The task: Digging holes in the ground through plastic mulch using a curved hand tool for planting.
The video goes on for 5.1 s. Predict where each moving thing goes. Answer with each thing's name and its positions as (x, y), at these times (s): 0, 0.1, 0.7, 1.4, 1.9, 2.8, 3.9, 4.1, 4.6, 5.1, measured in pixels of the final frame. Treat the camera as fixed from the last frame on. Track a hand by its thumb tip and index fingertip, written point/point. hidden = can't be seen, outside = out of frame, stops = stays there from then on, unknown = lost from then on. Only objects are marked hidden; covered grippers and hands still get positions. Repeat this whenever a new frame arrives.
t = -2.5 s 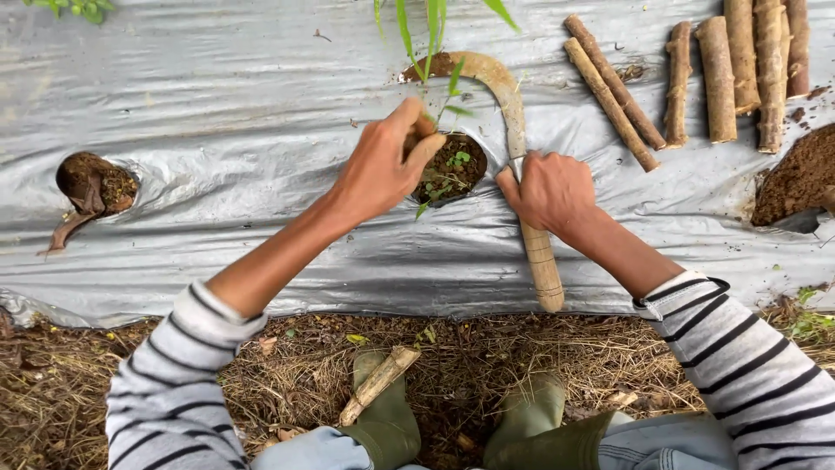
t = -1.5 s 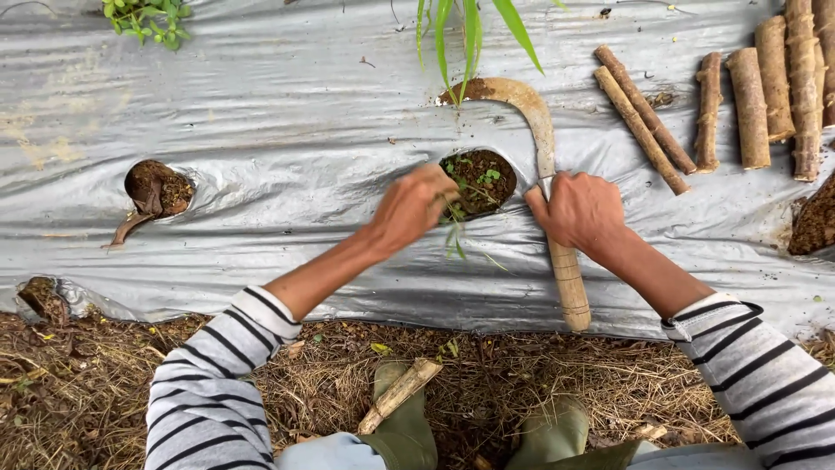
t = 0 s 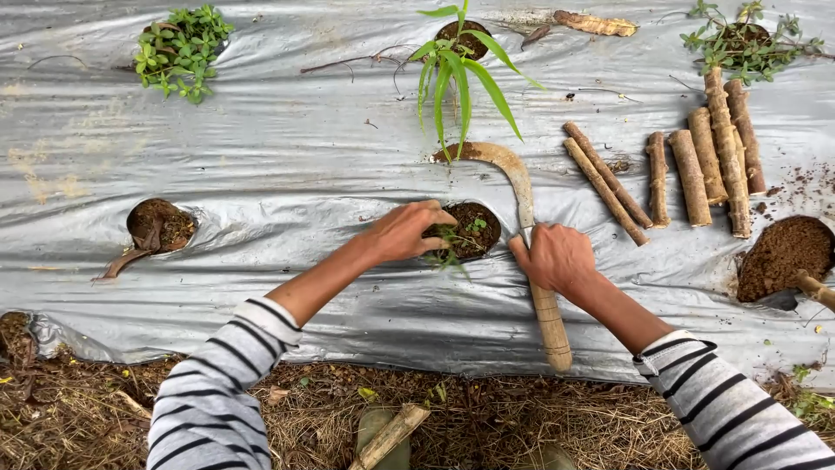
bunch of small green weeds: (447, 244) (454, 245) (450, 257) (452, 245) (454, 216) (482, 266) (476, 239) (473, 233) (473, 238) (478, 274)
left hand: (445, 241)/(453, 223) (448, 236)/(454, 230) (440, 263)/(458, 247) (439, 247)/(452, 230) (452, 207)/(455, 202) (472, 246)/(486, 243) (471, 224)/(473, 218) (461, 209)/(462, 214) (459, 218)/(463, 216) (467, 276)/(500, 262)

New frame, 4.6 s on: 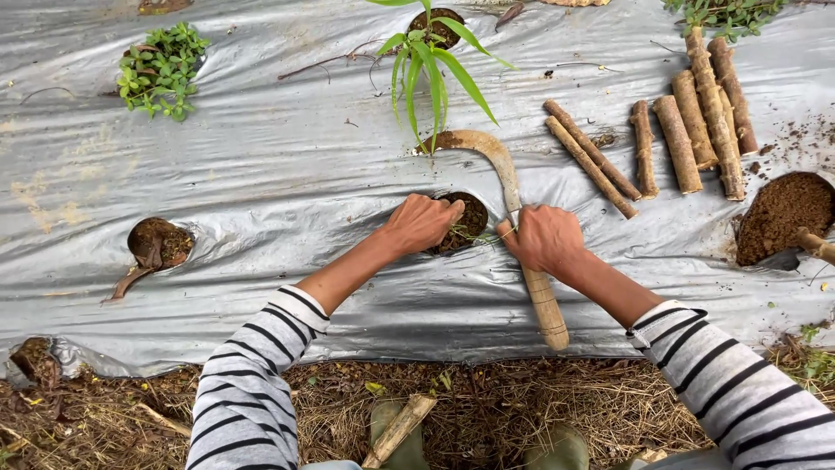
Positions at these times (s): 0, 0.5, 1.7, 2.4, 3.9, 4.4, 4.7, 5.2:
curved sickle with wooden handle: (511, 198) (512, 198) (573, 301) (510, 367) (520, 352) (494, 335) (490, 331) (502, 333)
bunch of small green weeds: (463, 228) (466, 265) hidden hidden hidden hidden hidden hidden
left hand: (447, 209)/(452, 207) (455, 268)/(487, 252) (421, 227)/(423, 210) (426, 229)/(443, 206) (422, 236)/(436, 209) (419, 228)/(435, 208) stops
right hand: (500, 226)/(532, 234) (501, 226)/(530, 237) (559, 351)/(572, 345) (495, 399)/(493, 417) (500, 379)/(498, 391) (480, 364)/(483, 365) (478, 360)/(480, 361) (488, 361)/(492, 362)

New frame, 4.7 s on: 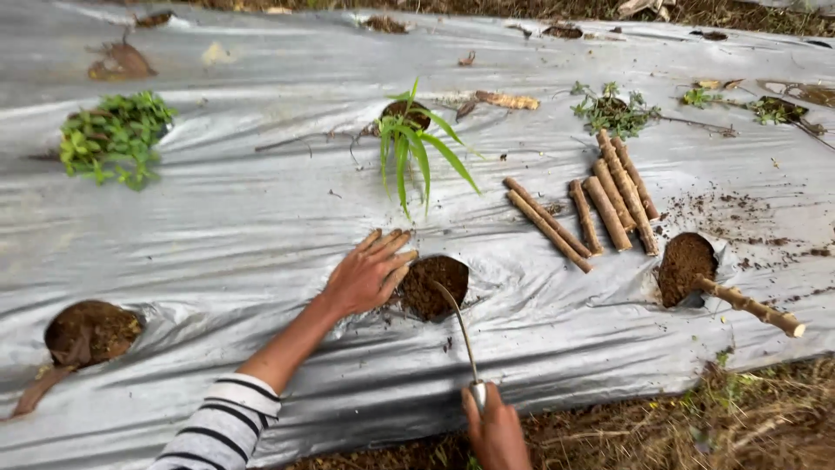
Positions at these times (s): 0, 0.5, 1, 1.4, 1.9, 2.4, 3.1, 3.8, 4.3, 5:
curved sickle with wooden handle: (472, 366) (481, 368) (482, 375) (463, 372) (486, 362) (495, 371) (487, 364) (504, 362) (499, 366) (495, 359)
left hand: (405, 270)/(412, 253) (400, 271)/(410, 252) (397, 276)/(406, 258) (396, 277)/(405, 259) (396, 276)/(408, 256) (395, 275)/(408, 255) (396, 279)/(408, 260) (395, 278)/(408, 259) (396, 279)/(411, 259) (382, 276)/(411, 251)
right hand: (468, 396)/(468, 398) (474, 398)/(476, 399) (469, 404)/(470, 407) (455, 402)/(456, 408) (479, 395)/(480, 398) (486, 404)/(491, 411) (486, 400)/(494, 401) (493, 395)/(492, 408) (490, 398)/(491, 414) (477, 395)/(479, 395)

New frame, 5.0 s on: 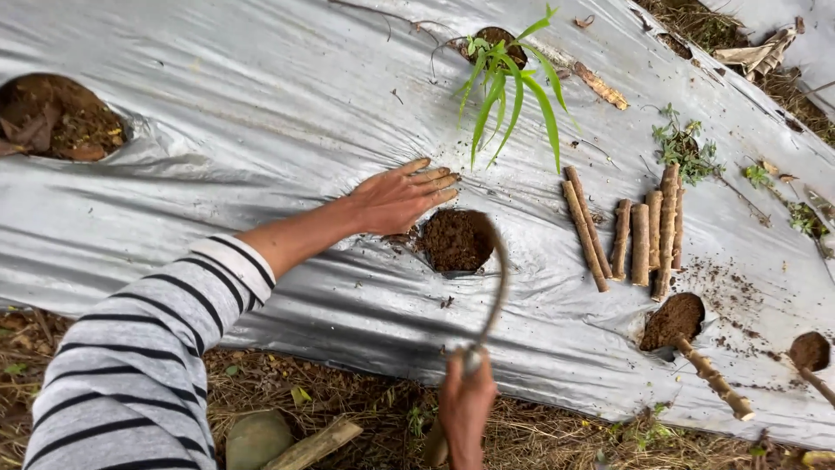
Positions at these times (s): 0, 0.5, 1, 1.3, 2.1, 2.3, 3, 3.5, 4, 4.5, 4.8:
curved sickle with wooden handle: (487, 326) (490, 333) (467, 329) (464, 332) (491, 346) (498, 350) (511, 351) (497, 337) (490, 328) (515, 332) (510, 330)
left hand: (413, 199)/(454, 188) (410, 200)/(459, 185) (414, 200)/(463, 187) (417, 201)/(460, 189) (420, 200)/(461, 189) (420, 199)/(459, 188) (423, 197)/(460, 187) (421, 200)/(459, 189) (422, 202)/(461, 191) (421, 202)/(461, 193) (436, 204)/(463, 193)
right hand: (456, 351)/(456, 352) (462, 362)/(460, 373) (443, 360)/(441, 361) (445, 361)/(440, 365) (473, 376)/(468, 391) (476, 382)/(474, 390) (484, 379)/(481, 391) (470, 367)/(468, 378) (467, 352)/(460, 357) (481, 353)/(479, 361) (473, 351)/(471, 362)

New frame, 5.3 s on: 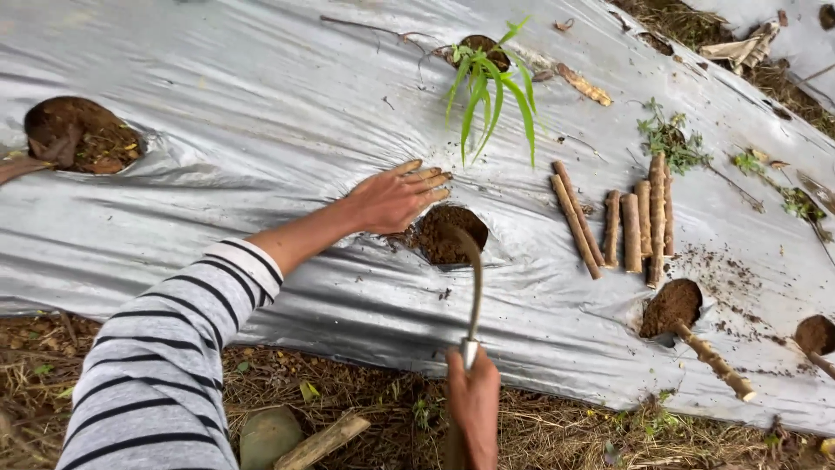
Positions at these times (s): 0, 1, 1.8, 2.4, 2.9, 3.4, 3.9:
curved sickle with wooden handle: (474, 321) (479, 337) (465, 324) (479, 325) (466, 322) (446, 323) (477, 338)
left hand: (423, 203)/(446, 191) (422, 206)/(441, 188) (420, 213)/(440, 192) (417, 216)/(438, 197) (416, 215)/(438, 200) (413, 217)/(434, 200) (409, 221)/(431, 203)
right hand: (453, 356)/(449, 360) (461, 361)/(456, 374) (453, 357)/(454, 352) (463, 358)/(461, 361) (452, 348)/(450, 344) (433, 356)/(432, 352) (453, 367)/(452, 371)

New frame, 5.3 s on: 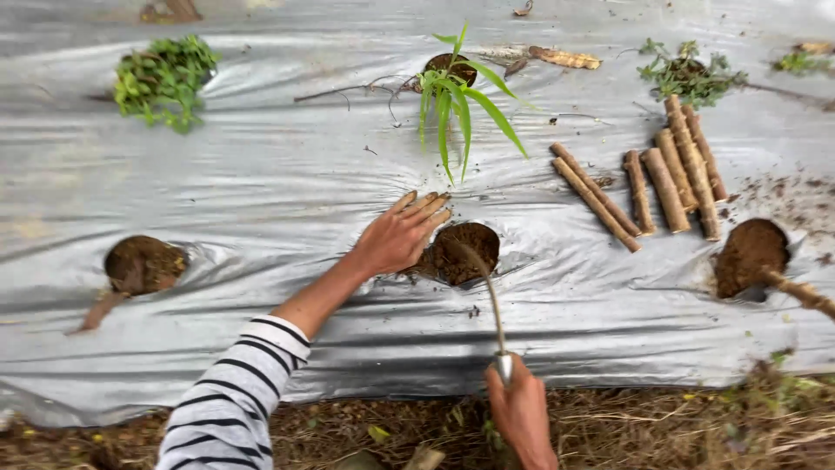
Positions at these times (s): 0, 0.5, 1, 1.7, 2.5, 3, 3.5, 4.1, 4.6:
curved sickle with wooden handle: (500, 334) (489, 324) (508, 326) (516, 338) (536, 333) (561, 299) (545, 301) (552, 285) (566, 268)
right hand: (494, 373)/(493, 372) (484, 360)/(485, 348) (501, 361)/(500, 360) (512, 373)/(512, 380) (543, 370)/(542, 386) (579, 326)/(599, 341) (554, 323)/(580, 335) (557, 310)/(587, 326) (565, 290)/(591, 312)

